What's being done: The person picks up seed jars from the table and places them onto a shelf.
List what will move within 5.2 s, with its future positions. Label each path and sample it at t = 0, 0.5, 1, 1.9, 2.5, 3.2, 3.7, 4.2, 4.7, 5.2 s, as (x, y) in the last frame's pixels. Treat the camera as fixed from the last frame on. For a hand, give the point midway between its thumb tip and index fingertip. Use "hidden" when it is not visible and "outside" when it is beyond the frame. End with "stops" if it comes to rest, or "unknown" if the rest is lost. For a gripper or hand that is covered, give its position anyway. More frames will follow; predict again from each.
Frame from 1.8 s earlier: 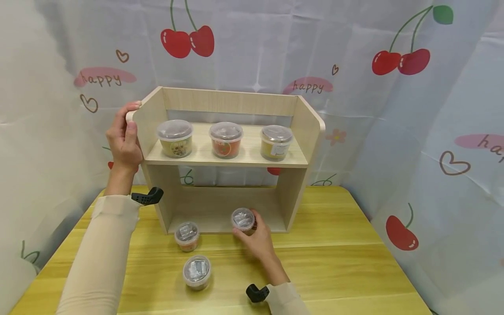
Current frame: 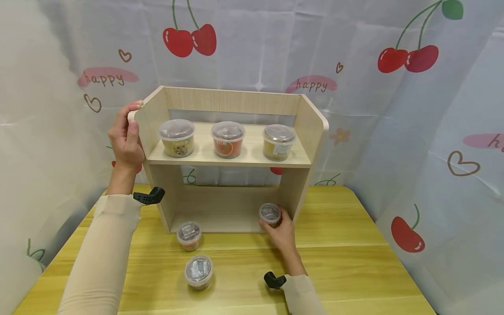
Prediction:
right hand: (272, 214) (271, 213) (272, 213) (274, 218) (275, 223) (271, 229) (264, 234) (256, 235) (247, 240) (236, 244)

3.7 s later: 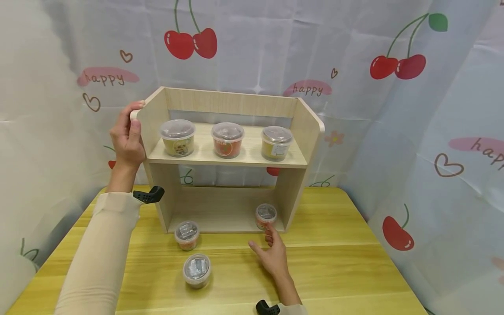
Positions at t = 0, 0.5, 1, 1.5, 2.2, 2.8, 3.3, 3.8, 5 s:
right hand: (261, 233) (253, 234) (244, 239) (234, 243) (225, 247) (218, 250) (213, 253) (207, 259) (197, 267)

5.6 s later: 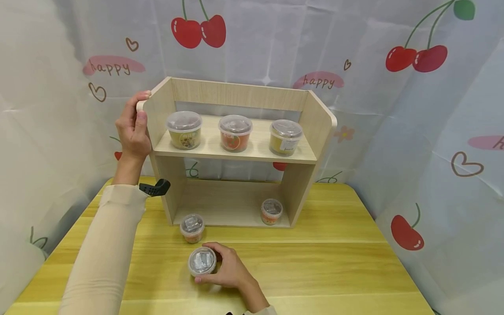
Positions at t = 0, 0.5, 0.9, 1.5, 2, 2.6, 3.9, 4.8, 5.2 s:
clear lidded seed jar with green and orange label: (202, 263) (206, 259) (214, 251) (228, 235) (235, 223) (240, 214) (239, 207) stops
right hand: (200, 262) (204, 258) (212, 249) (227, 233) (236, 221) (240, 213) (240, 205) stops

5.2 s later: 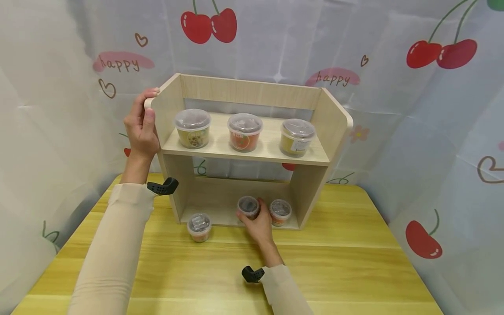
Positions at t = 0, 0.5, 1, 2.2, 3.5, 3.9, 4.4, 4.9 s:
right hand: (251, 205) (252, 209) (253, 212) (249, 223) (229, 228) (225, 227) (220, 227) (213, 226)

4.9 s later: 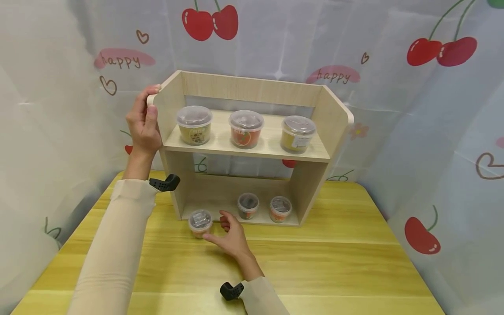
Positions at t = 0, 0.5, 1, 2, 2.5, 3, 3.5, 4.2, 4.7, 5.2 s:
clear lidded seed jar with orange label: (201, 223) (201, 223) (201, 223) (200, 222) (200, 222) (199, 222) (203, 217) (212, 207) (214, 204) (215, 202)
right hand: (215, 223) (208, 223) (203, 223) (202, 221) (201, 221) (200, 220) (204, 216) (213, 206) (215, 202) (217, 201)

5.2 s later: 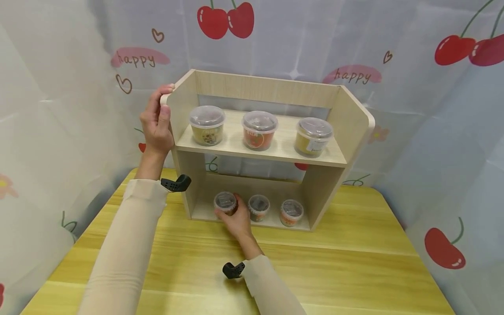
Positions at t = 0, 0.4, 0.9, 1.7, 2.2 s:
right hand: (227, 202) (228, 201) (228, 200) (230, 207) (233, 212)

